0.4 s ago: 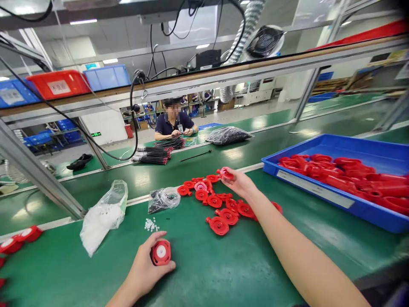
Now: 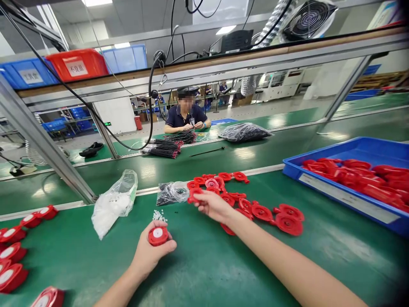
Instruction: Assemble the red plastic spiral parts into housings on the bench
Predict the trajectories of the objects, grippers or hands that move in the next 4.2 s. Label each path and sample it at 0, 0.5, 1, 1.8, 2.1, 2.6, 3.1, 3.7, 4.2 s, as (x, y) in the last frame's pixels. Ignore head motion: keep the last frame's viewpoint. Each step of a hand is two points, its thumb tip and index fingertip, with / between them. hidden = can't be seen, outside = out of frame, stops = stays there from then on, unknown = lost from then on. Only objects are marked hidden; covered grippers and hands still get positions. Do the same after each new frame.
red housing with white center: (158, 235) (158, 231) (155, 231) (157, 229) (154, 235) (154, 238) (159, 239) (166, 245) (165, 250)
red spiral cover: (195, 195) (187, 208) (183, 219) (181, 248) (185, 246) (193, 218) (186, 226) (172, 240) (169, 250)
left hand: (176, 241)/(166, 227) (170, 230)/(166, 219) (166, 228)/(164, 222) (156, 220)/(161, 225) (172, 241)/(160, 230) (172, 245)/(160, 234) (178, 253)/(165, 237) (177, 263)/(172, 242) (177, 269)/(174, 243)
right hand: (193, 195)/(195, 195) (184, 205)/(184, 207) (181, 232)/(180, 212) (183, 266)/(172, 241) (182, 258)/(175, 247) (183, 214)/(185, 221) unknown

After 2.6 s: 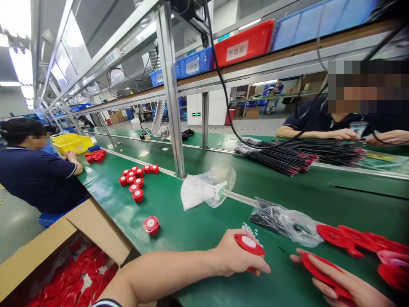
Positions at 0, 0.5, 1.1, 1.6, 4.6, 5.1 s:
red housing with white center: (249, 247) (254, 252) (264, 268) (265, 273) hidden hidden
red spiral cover: (323, 273) (308, 273) (286, 274) (271, 278) hidden hidden
red housing with white center: (151, 225) (151, 225) (151, 225) (151, 225) hidden (143, 210)
left hand: (285, 280)/(256, 249) (289, 295)/(261, 257) (278, 301)/(275, 272) outside/(280, 277) (175, 208)/(178, 203) (146, 205)/(149, 199)

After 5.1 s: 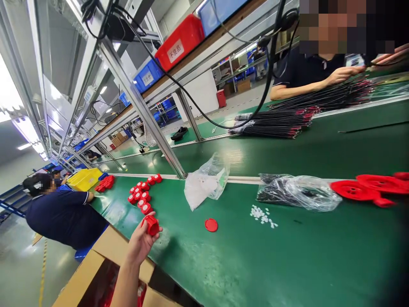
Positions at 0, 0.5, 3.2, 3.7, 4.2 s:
red housing with white center: (151, 226) (203, 243) hidden hidden (268, 251)
left hand: (151, 220)/(155, 213) (211, 246)/(202, 223) unknown

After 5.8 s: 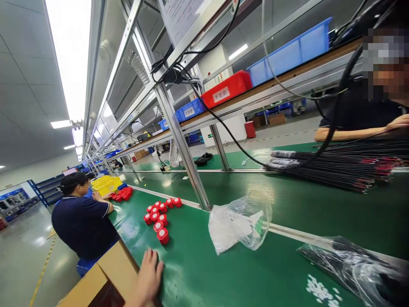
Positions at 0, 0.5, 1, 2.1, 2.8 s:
left hand: (162, 261)/(158, 250) (174, 236)/(172, 222) unknown

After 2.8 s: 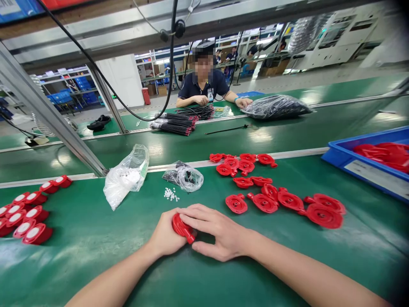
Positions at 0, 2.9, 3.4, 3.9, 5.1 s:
red housing with white center: (37, 234) (37, 234) (91, 282) (159, 233) (180, 219)
red spiral cover: (261, 182) hidden (255, 176) (261, 160) (191, 211)
bunch of red housings with white centers: (19, 212) (62, 227) (79, 226) stops
left hand: (192, 233)/(195, 222) (68, 213)/(68, 205) (96, 300)/(94, 262) (172, 233)/(165, 220) (196, 230)/(185, 218)

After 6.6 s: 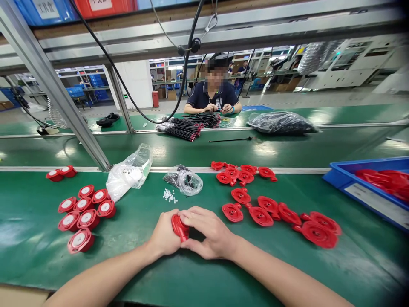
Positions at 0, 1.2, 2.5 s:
red housing with white center: (178, 227) (191, 228) hidden
red spiral cover: (181, 228) (200, 236) hidden
red housing with white center: (106, 209) (114, 209) (168, 214)
red spiral cover: (233, 212) (225, 189) (187, 217)
left hand: (187, 237)/(180, 229) (117, 222)/(119, 209) (182, 220)/(168, 187)
right hand: (182, 249)/(178, 225) (214, 195)/(212, 186) (190, 232)/(184, 206)

